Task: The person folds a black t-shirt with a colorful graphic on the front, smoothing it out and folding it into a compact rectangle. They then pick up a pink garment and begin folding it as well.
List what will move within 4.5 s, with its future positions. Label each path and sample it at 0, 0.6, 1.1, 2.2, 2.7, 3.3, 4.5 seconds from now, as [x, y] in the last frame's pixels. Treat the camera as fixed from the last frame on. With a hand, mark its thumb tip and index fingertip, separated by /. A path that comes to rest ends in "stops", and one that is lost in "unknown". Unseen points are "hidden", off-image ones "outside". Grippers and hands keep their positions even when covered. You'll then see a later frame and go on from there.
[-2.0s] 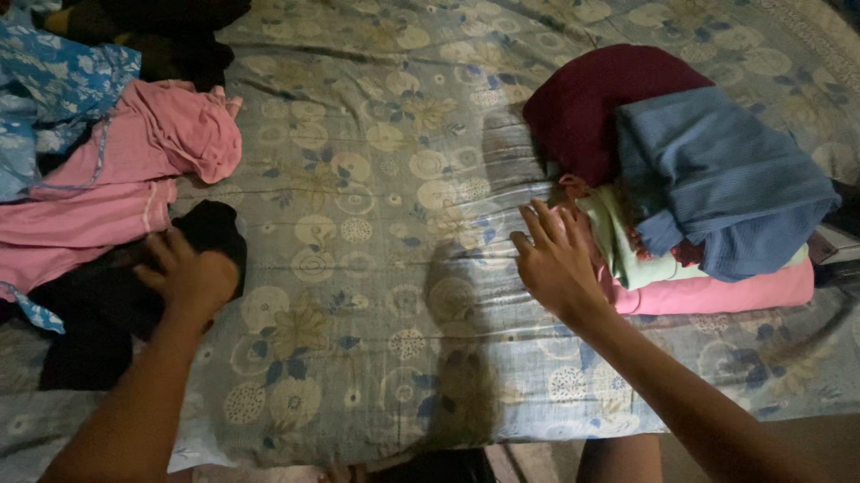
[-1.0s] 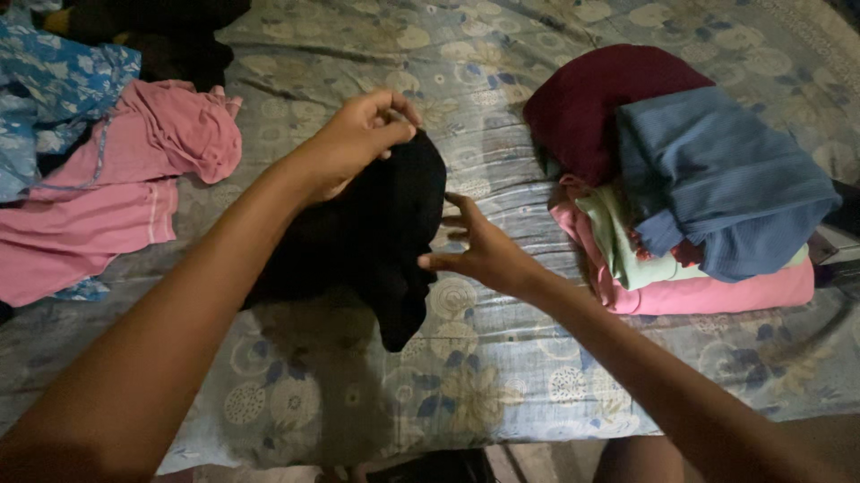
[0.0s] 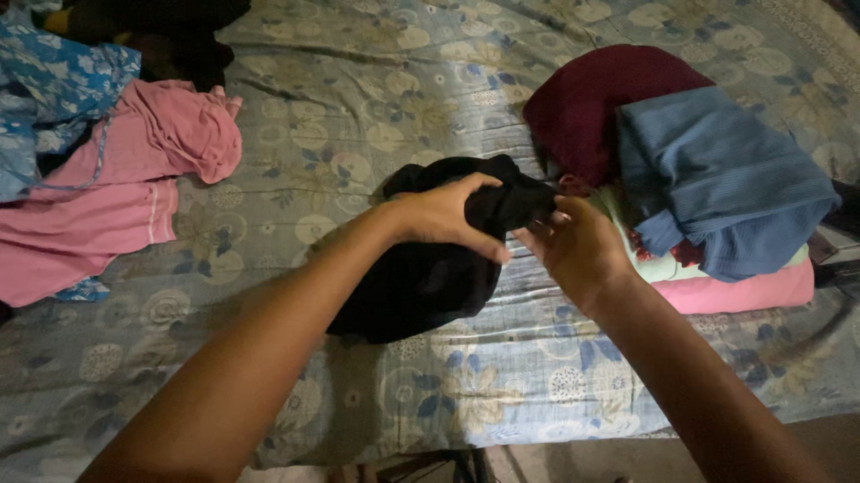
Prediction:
black t-shirt with floral graphic: [430, 262] [403, 225] [411, 255] [409, 214] [393, 234] [396, 221] [455, 220]
left hand: [496, 253]/[491, 187] [401, 153]/[393, 163] [416, 196]/[395, 169] [376, 188]/[366, 185] [382, 157]/[396, 180] [355, 172]/[346, 185] [533, 259]/[545, 230]
right hand: [560, 197]/[533, 200] [435, 244]/[458, 195] [459, 185]/[458, 181] [491, 140]/[495, 133] [412, 217]/[441, 181] [497, 210]/[500, 200] [524, 200]/[497, 183]

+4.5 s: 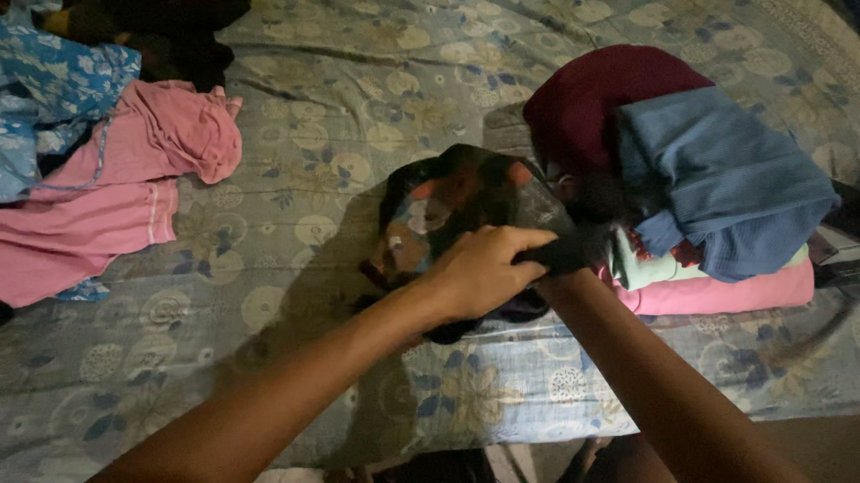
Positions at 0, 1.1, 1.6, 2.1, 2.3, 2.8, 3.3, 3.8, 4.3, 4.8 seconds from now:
black t-shirt with floral graphic: [457, 221] [516, 281] [463, 255] [425, 262] [430, 269] [421, 308] [413, 250] [426, 182] [393, 206] [407, 238]
left hand: [535, 261]/[547, 231] [527, 248]/[565, 237] [396, 171]/[407, 163] [337, 186]/[339, 191] [357, 218]/[368, 198] [418, 227]/[406, 219] [344, 193]/[355, 178] [280, 164]/[292, 174] [423, 119]/[430, 135] [404, 190]/[423, 158]
right hand: [525, 201]/[498, 184] [515, 249]/[509, 232] [461, 225]/[444, 232] [419, 262]/[409, 272] [429, 270]/[419, 276] [446, 275]/[453, 270] [443, 162]/[450, 169] [600, 132]/[580, 126] [460, 171]/[470, 123] [460, 169]/[452, 177]

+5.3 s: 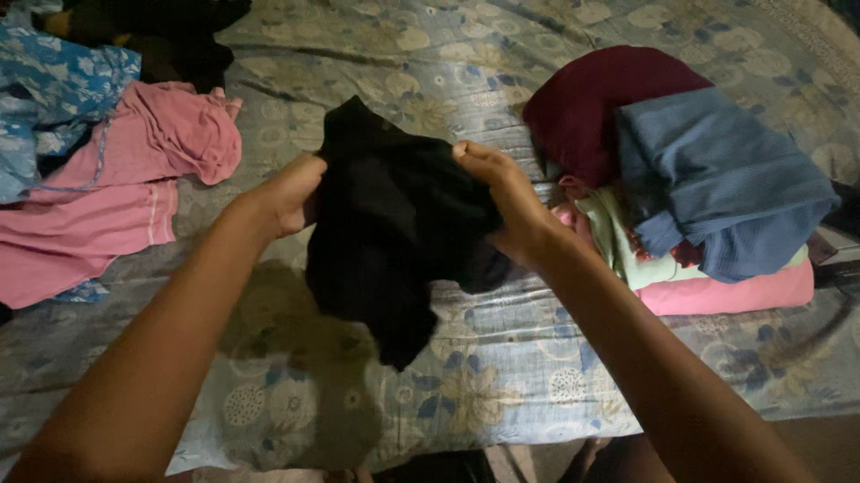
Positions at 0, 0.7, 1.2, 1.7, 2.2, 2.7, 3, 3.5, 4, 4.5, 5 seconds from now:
black t-shirt with floral graphic: [396, 225] [365, 250] [389, 228] [409, 202] [403, 195] [416, 218] [418, 218] [439, 225] [447, 248] [424, 221] [409, 199]
left hand: [338, 158]/[355, 170] [370, 172]/[391, 157] [367, 145]/[379, 167] [365, 100]/[396, 125] [358, 99]/[387, 119] [408, 131]/[438, 161] [418, 113]/[454, 144] [469, 153]/[483, 171] [474, 148]/[473, 165] [380, 123]/[387, 146] [392, 109]/[422, 132]
right hand: [458, 150]/[441, 163] [427, 181]/[437, 199] [431, 155]/[444, 152] [452, 165]/[470, 148] [540, 122]/[520, 126] [491, 146]/[479, 149] [492, 156]/[486, 147] [464, 214]/[461, 205] [469, 208]/[457, 197] [517, 159]/[501, 161] [527, 152]/[546, 108]

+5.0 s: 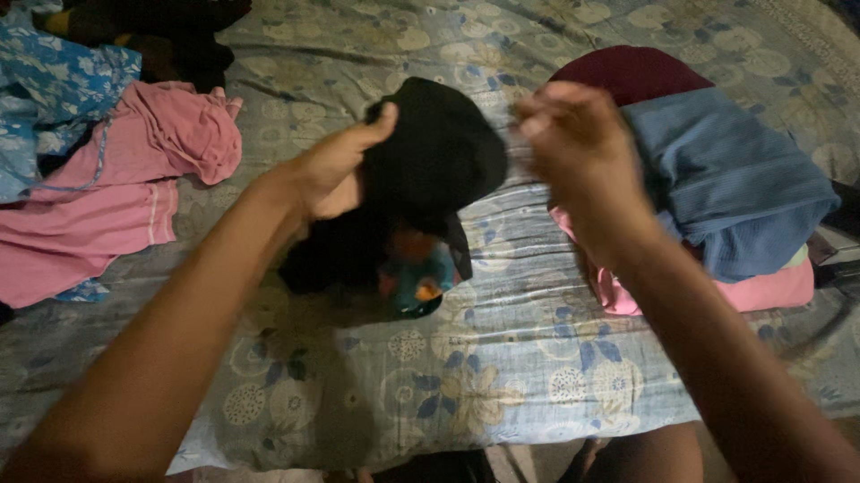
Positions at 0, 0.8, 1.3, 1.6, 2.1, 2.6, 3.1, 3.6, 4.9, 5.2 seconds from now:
black t-shirt with floral graphic: [410, 199] [457, 238] [465, 252] [460, 240] [410, 274] [441, 264] [447, 240] [398, 247] [418, 263] [428, 266]
left hand: [393, 108]/[422, 131] [401, 207]/[399, 191] [450, 229]/[454, 204] [413, 188]/[427, 196] [419, 169]/[429, 189] [400, 210]/[376, 228] [353, 174]/[367, 171] [400, 111]/[438, 139] [372, 66]/[430, 105] [398, 81]/[426, 104]
right hand: [527, 151]/[546, 107] [496, 160]/[481, 161] [508, 158]/[491, 163] [533, 149]/[529, 147] [419, 256]/[432, 176] [534, 232]/[506, 201] [562, 217]/[546, 188] [501, 221]/[519, 183] [514, 169]/[488, 163] [510, 184]/[464, 192]

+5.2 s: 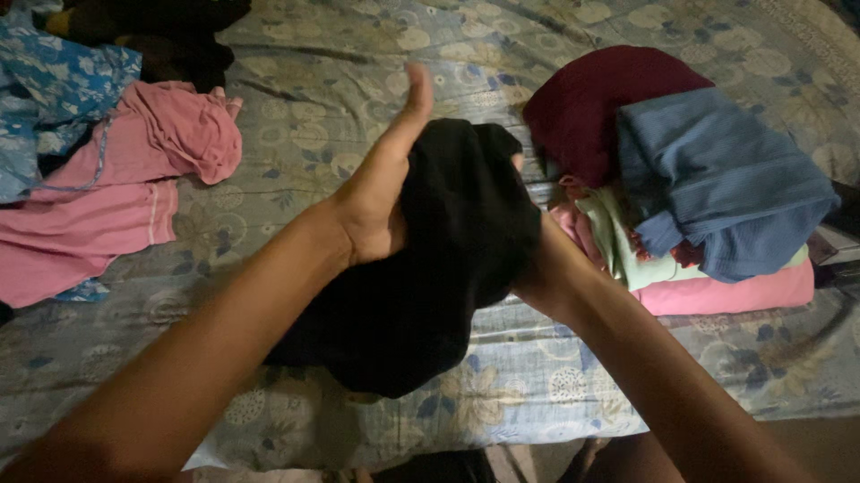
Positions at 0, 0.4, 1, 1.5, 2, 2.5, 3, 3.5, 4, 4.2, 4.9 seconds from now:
black t-shirt with floral graphic: [427, 266] [430, 255] [443, 288] [436, 273] [435, 300] [517, 275] [452, 193] [451, 262] [463, 274] [457, 267] [451, 234]
left hand: [399, 81]/[426, 103] [424, 100]/[431, 142] [477, 132]/[468, 151] [460, 131]/[452, 155] [503, 168]/[494, 177] [437, 363]/[399, 336] [321, 192]/[319, 169] [406, 245]/[435, 223] [355, 272]/[377, 247] [375, 275]/[410, 248] [378, 185]/[320, 79]
right hand: [510, 184]/[463, 191] [592, 158]/[558, 163] [536, 216]/[514, 201] [581, 204]/[572, 181] [529, 226]/[515, 182] [641, 136]/[628, 166] [641, 148]/[634, 175] [513, 207]/[507, 181] [517, 206]/[500, 197] [495, 232]/[485, 214] [505, 261]/[493, 243]

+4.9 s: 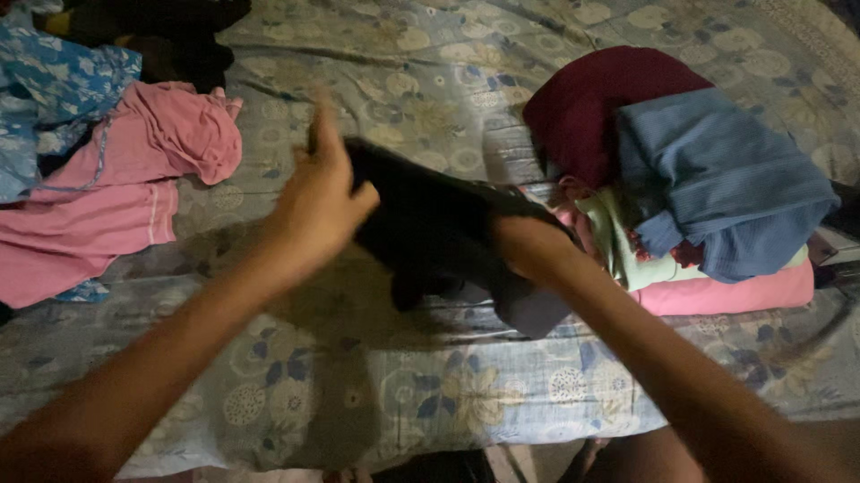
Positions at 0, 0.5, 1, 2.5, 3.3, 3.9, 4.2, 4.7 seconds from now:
black t-shirt with floral graphic: [450, 235] [416, 242] [456, 265] [407, 32] [401, 288] [408, 295] [410, 309] [422, 301]
left hand: [377, 185]/[318, 80] [279, 157]/[263, 168] [333, 212]/[330, 200] outside [265, 350]/[259, 342] [334, 288]/[297, 277] [327, 275]/[292, 278] [280, 210]/[296, 216]
right hand: [505, 262]/[493, 243] [527, 252]/[512, 216] [560, 233]/[551, 193] [659, 22]/[665, 1] [591, 377]/[570, 355] [522, 300]/[531, 279] [525, 301]/[529, 290] [564, 215]/[557, 191]

